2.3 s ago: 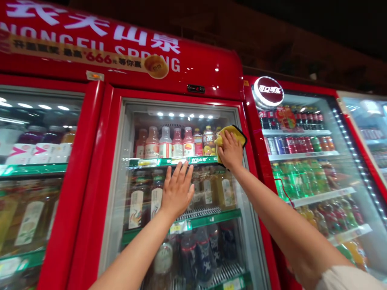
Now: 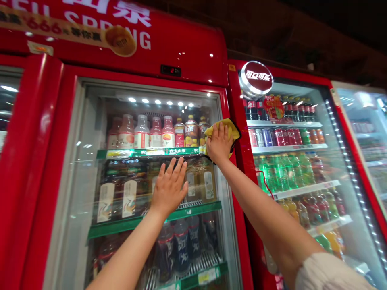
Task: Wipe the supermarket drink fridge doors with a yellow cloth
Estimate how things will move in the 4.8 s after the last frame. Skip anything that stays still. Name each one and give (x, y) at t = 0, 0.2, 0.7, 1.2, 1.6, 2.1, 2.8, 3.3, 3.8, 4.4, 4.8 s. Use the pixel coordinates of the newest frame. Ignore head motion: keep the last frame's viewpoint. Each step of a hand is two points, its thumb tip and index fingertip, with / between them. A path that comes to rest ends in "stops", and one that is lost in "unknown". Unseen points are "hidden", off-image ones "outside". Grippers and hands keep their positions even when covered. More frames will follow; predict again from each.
yellow cloth with black trim: (223, 134) (210, 148) (191, 131) (118, 138) (96, 150) (88, 196) (87, 264) (87, 272) (82, 278) (86, 277) outside
left hand: (187, 182)/(187, 161) (184, 188)/(185, 167) (127, 203)/(125, 177) (70, 220)/(73, 191) (46, 235)/(52, 204) outside outside outside outside outside unknown
right hand: (211, 138)/(215, 125) (205, 166)/(197, 151) (173, 139)/(177, 124) (93, 154)/(93, 133) (74, 171)/(69, 148) (67, 221)/(60, 196) outside/(41, 286) outside outside outside outside

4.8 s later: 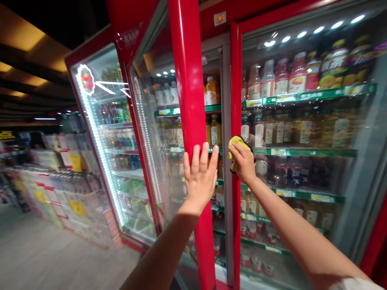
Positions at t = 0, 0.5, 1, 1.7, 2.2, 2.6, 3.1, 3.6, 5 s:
yellow cloth with black trim: (238, 148) (193, 152) (125, 158) (52, 172) (24, 171) outside outside outside (28, 92)
red-framed glass fridge door: (169, 165) (154, 159) (125, 172) (84, 191) (84, 185) (83, 167) (79, 160) (79, 162) (72, 165)
left hand: (215, 169)/(215, 148) (189, 177)/(195, 159) (119, 210)/(130, 181) outside outside outside outside outside outside
right hand: (236, 157)/(229, 147) (181, 149)/(174, 137) (127, 170)/(113, 149) (56, 187)/(11, 171) (28, 178)/outside outside outside outside (7, 102)/outside

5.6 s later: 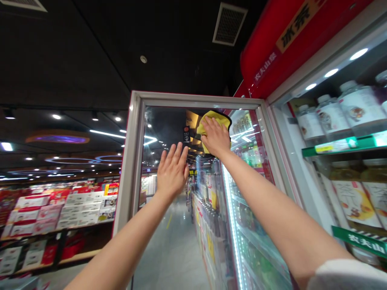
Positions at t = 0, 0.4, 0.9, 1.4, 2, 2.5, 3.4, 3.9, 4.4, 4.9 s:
yellow cloth with black trim: (213, 127) (218, 130) (242, 126) (250, 128) (258, 132) (261, 143) (266, 120) (272, 133) (279, 158) (273, 145)
red-framed glass fridge door: (206, 201) (204, 198) (201, 191) (200, 192) (198, 179) (200, 176) (199, 175) (205, 174) (204, 175) (199, 176)
left hand: (187, 164)/(187, 147) (204, 163)/(205, 146) (218, 166)/(214, 148) (219, 166)/(217, 145) stops
right hand: (205, 136)/(202, 122) (209, 140)/(206, 126) (230, 130)/(230, 120) (237, 131)/(239, 121) (245, 133)/(248, 124) (252, 143)/(250, 134) (255, 119)/(257, 112) (260, 135)/(261, 126) (266, 162)/(267, 152) (260, 147)/(260, 137)

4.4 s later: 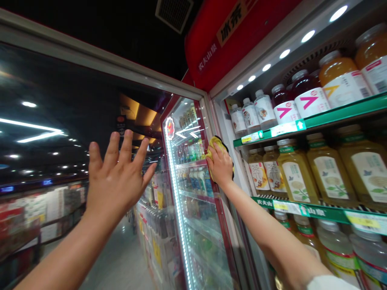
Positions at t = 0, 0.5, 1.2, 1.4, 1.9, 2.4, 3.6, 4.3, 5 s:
yellow cloth with black trim: (218, 153) (213, 141) (199, 146) (206, 150) (204, 140) (202, 135) (167, 145) (165, 139) (118, 158)
red-framed glass fridge door: (124, 185) (115, 188) (110, 196) (113, 197) (113, 202) (117, 208) (119, 223) (122, 231) (132, 237)
left hand: (156, 166)/(150, 135) (153, 167)/(148, 137) (153, 167)/(146, 139) (152, 167)/(147, 139) (152, 167)/(146, 141) (153, 169)/(146, 142) (148, 169)/(135, 144) (107, 229)/(108, 194) (102, 231)/(107, 199)
right hand: (208, 158)/(208, 147) (202, 142)/(203, 132) (187, 152)/(188, 137) (193, 155)/(193, 141) (193, 138)/(196, 128) (191, 132)/(194, 122) (153, 152)/(145, 139) (146, 142)/(143, 129) (94, 177)/(77, 166)

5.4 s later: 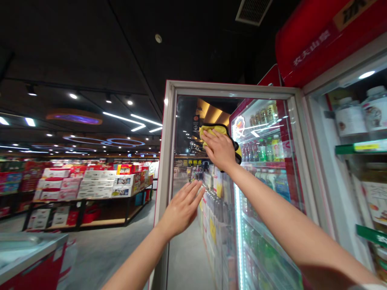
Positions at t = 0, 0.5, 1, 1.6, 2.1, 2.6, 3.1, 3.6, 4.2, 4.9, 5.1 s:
yellow cloth with black trim: (219, 141) (200, 149) (196, 150) (193, 145) (178, 119) (177, 143) (176, 176) (179, 128) (195, 155) (194, 164) (208, 144)
red-framed glass fridge door: (236, 197) (239, 202) (238, 200) (237, 198) (234, 194) (240, 200) (242, 204) (242, 199) (245, 206) (243, 208) (242, 204)
left hand: (192, 205)/(206, 190) (184, 216)/(198, 200) (185, 217)/(198, 201) (188, 221)/(196, 204) (187, 226)/(196, 208) (178, 229)/(190, 210) (174, 245)/(188, 227) (174, 247)/(188, 226) (178, 241)/(188, 218) (180, 243)/(189, 219) (182, 241)/(189, 217)
right hand: (206, 147)/(200, 137) (189, 160)/(181, 151) (186, 163)/(176, 155) (184, 153)/(172, 140) (163, 125)/(159, 114) (165, 159)/(156, 150) (165, 200)/(151, 193) (162, 136)/(159, 121) (179, 166)/(175, 152) (183, 180)/(172, 164) (192, 155)/(188, 139)

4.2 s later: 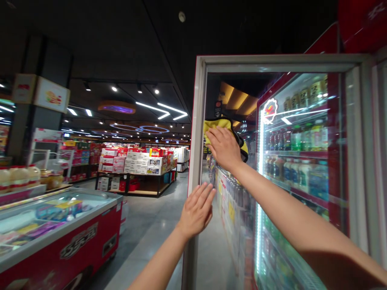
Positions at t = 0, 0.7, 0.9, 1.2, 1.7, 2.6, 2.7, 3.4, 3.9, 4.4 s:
yellow cloth with black trim: (223, 136) (222, 144) (237, 125) (229, 147) (261, 135) (285, 142) (299, 136) (314, 145) (326, 151) (327, 150)
red-framed glass fridge door: (272, 185) (270, 187) (269, 184) (269, 184) (267, 185) (264, 180) (264, 178) (252, 167) (253, 157) (254, 150)
left hand: (208, 206)/(216, 189) (209, 207)/(217, 190) (211, 206)/(218, 188) (212, 195)/(218, 177) (220, 174)/(221, 153) (224, 175)/(225, 155) (224, 175)/(226, 155) (276, 184)/(287, 162) (287, 192)/(294, 159) (283, 185)/(290, 158)
right hand: (209, 145)/(205, 132) (212, 158)/(202, 144) (221, 136)/(217, 120) (218, 161)/(208, 149) (246, 146)/(242, 132) (268, 151)/(265, 137) (281, 144)/(280, 129) (298, 144)/(301, 130) (311, 151)/(311, 136) (310, 152)/(308, 138)

